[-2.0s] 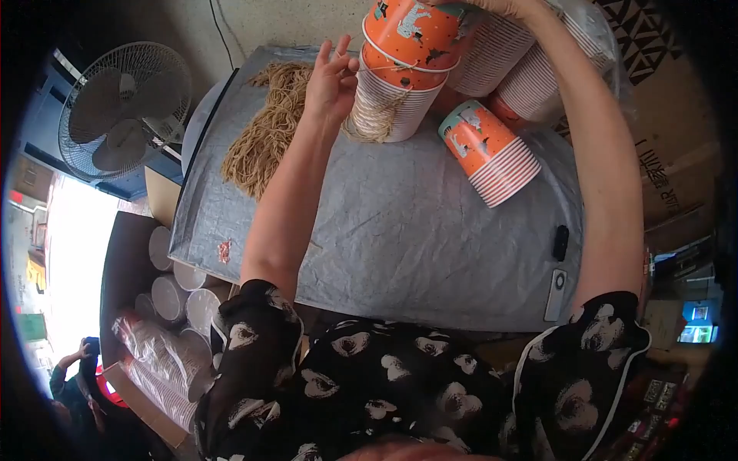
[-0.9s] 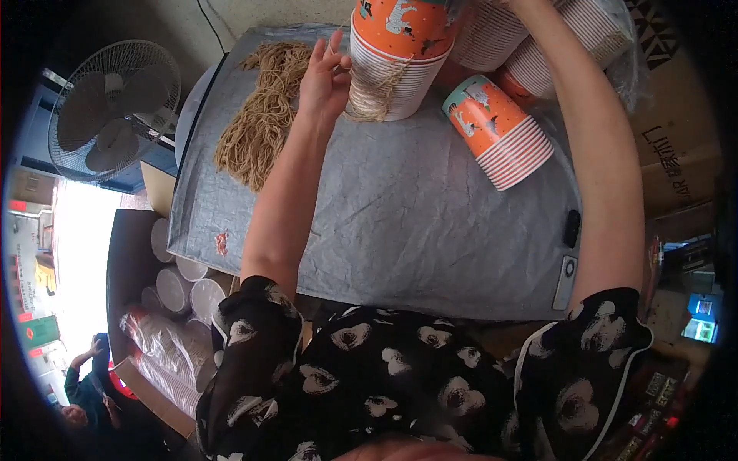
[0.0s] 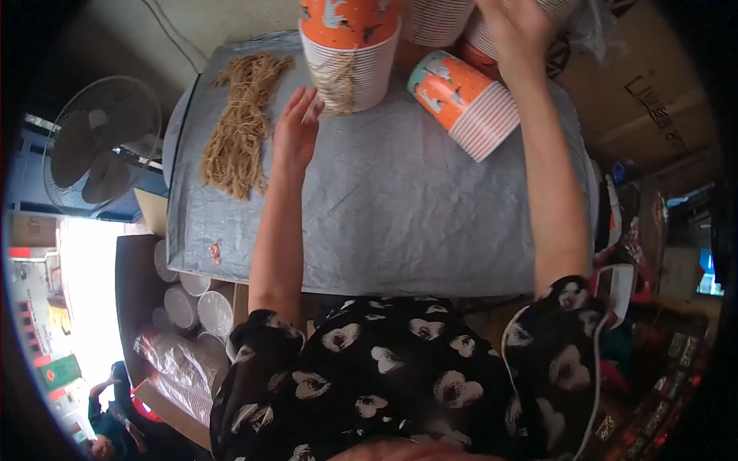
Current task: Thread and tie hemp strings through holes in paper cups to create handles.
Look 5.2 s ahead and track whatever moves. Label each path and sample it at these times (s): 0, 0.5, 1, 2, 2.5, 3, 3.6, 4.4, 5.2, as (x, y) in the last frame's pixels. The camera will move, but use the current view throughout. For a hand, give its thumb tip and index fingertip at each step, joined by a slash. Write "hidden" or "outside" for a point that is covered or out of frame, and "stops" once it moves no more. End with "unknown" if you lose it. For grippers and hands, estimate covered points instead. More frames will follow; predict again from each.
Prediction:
orange patterned paper cup: hidden (499, 128) (502, 123) (404, 169) (389, 164) stops
single hemp string: hidden hidden hidden (275, 188) (267, 201) (313, 220) (396, 235) (433, 246) (423, 243)
left hand: (304, 96)/(304, 87) (486, 129)/(490, 114) (492, 141)/(494, 117) (290, 215)/(285, 208) (272, 223)/(268, 222) (342, 268)/(339, 262) (388, 264)/(383, 261) (417, 249)/(413, 247) (392, 241)/(394, 232)
right hand: outside (503, 126)/(490, 120) (498, 128)/(488, 121) (421, 214)/(421, 206) (373, 258)/(369, 249) (346, 260)/(333, 251) (425, 270)/(424, 268) (456, 237)/(448, 219) (431, 243)/(429, 242)

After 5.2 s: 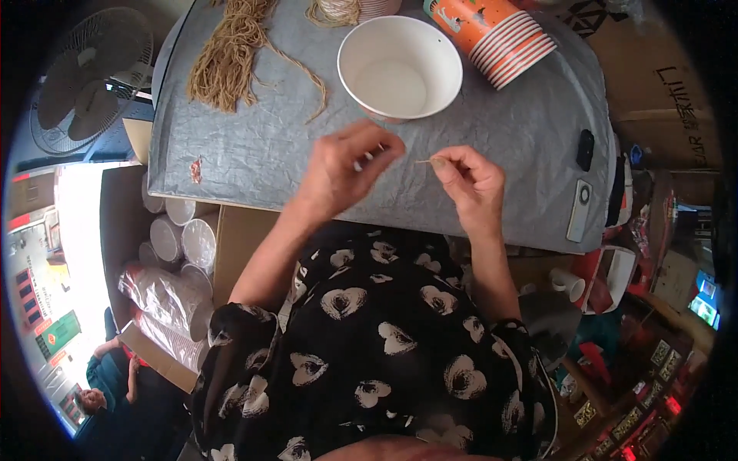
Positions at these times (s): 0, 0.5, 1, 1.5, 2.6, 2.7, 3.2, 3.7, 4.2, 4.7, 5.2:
orange patterned paper cup: (399, 69) (404, 77) (406, 117) (407, 125) (412, 122) (413, 120) (388, 104) (389, 100) (361, 75) stops
single hemp string: (429, 161) (447, 140) (424, 157) (416, 174) (411, 178) (408, 177) (419, 156) (412, 158) (417, 167) (442, 156) (443, 153)
left hand: (392, 153)/(395, 142) (375, 130)/(384, 120) (354, 164)/(367, 151) (378, 187)/(387, 180) (377, 185)/(386, 177) (379, 182)/(391, 176) (383, 163)/(404, 158) (388, 160)/(408, 149) (353, 140)/(375, 114) (428, 153)/(424, 166) (426, 150)/(425, 162)
right hand: (438, 161)/(436, 161) (457, 145)/(457, 145) (427, 157)/(429, 155) (426, 170)/(431, 173) (421, 174)/(425, 174) (418, 174)/(420, 171) (429, 154)/(423, 148) (411, 160)/(412, 158) (436, 190)/(435, 185) (457, 164)/(449, 162) (462, 151)/(449, 152)

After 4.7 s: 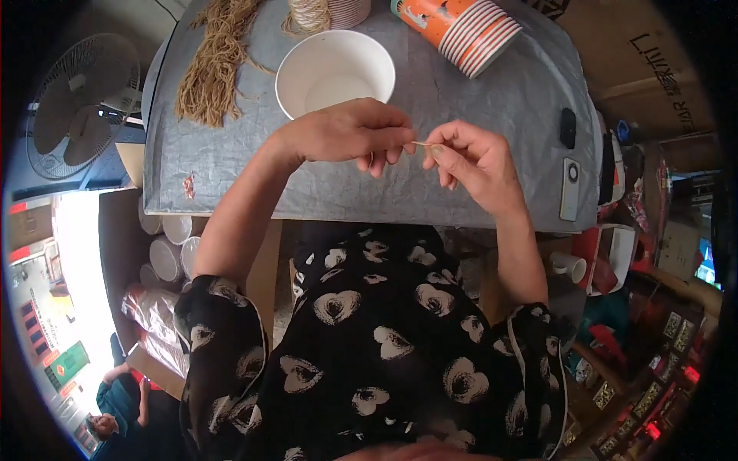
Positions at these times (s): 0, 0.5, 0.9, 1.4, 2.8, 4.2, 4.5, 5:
single hemp string: (420, 143) (421, 140) (421, 137) (414, 135) (387, 116) (391, 135) (389, 140) (384, 144)
left hand: (406, 140)/(404, 154) (403, 138)/(405, 151) (405, 141)/(407, 143) (402, 138)/(405, 137) (373, 125)/(374, 125) (384, 145)/(385, 140) (380, 145)/(381, 142) (377, 147)/(376, 142)
right hand: (435, 148)/(427, 148) (438, 135)/(427, 139) (437, 135)/(432, 140) (429, 122)/(426, 125) (392, 142)/(396, 126) (405, 124)/(398, 126) (396, 135)/(386, 134) (394, 146)/(385, 138)

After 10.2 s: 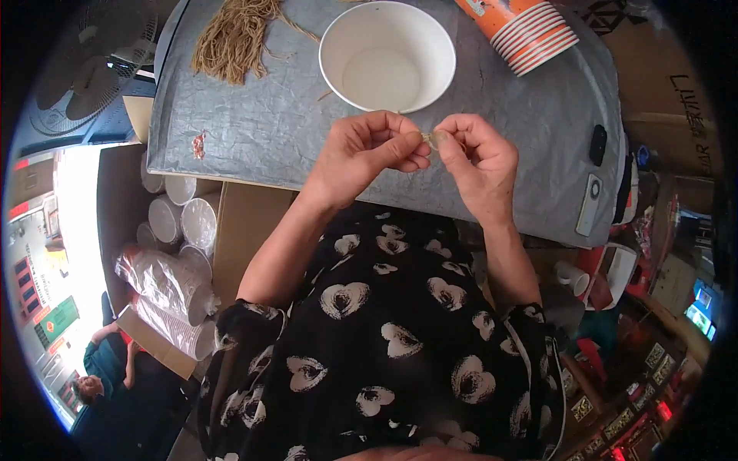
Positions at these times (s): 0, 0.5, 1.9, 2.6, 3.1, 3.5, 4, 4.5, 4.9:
single hemp string: (428, 137) (432, 136) (422, 126) (425, 128) (431, 136) (433, 136) (435, 133) (436, 127) (455, 107)
left hand: (414, 135)/(420, 140) (414, 133)/(419, 139) (414, 137)/(417, 133) (418, 134)/(418, 133) (421, 134)/(422, 138) (421, 135)/(422, 140) (419, 133)/(421, 135) (428, 128)/(425, 114) (430, 110)/(432, 93)
right hand: (438, 137)/(439, 131) (448, 130)/(441, 129) (430, 137)/(435, 130) (431, 136)/(437, 127) (441, 138)/(444, 125) (439, 140)/(442, 132) (450, 131)/(446, 127) (441, 126)/(438, 120) (486, 110)/(480, 104)

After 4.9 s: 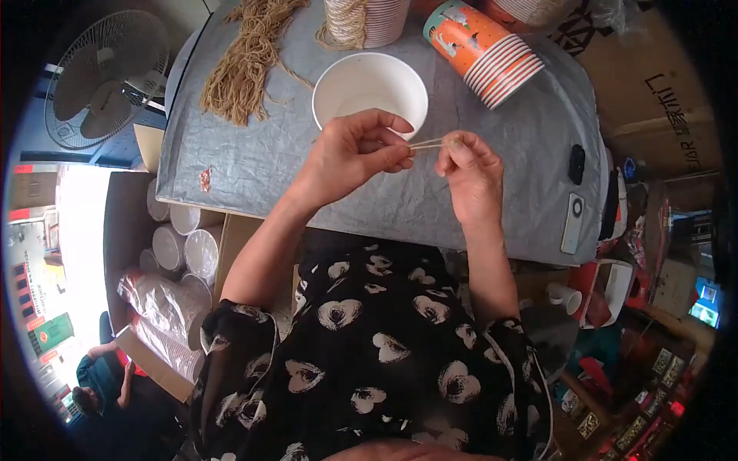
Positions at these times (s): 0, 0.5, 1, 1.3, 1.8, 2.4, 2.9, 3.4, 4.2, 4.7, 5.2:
single hemp string: (426, 144) (458, 134) (468, 131) (468, 138) (466, 141) (462, 142) (448, 149) (448, 151) (443, 149) (440, 161) (434, 140)
left hand: (403, 148)/(406, 133) (451, 134)/(451, 142) (457, 122)/(452, 135) (467, 132)/(459, 143) (467, 126)/(470, 139) (443, 143)/(452, 152) (432, 148)/(433, 155) (432, 149)/(432, 157) (429, 157)/(435, 148) (426, 160)/(426, 151) (421, 144)/(422, 141)
right hand: (453, 144)/(448, 139) (475, 138)/(469, 129) (490, 136)/(489, 125) (476, 146)/(480, 138) (482, 143)/(488, 142) (482, 134)/(476, 144) (474, 141)/(462, 151) (470, 148)/(460, 152) (452, 138)/(440, 137) (444, 148)/(435, 148) (446, 161)/(446, 150)

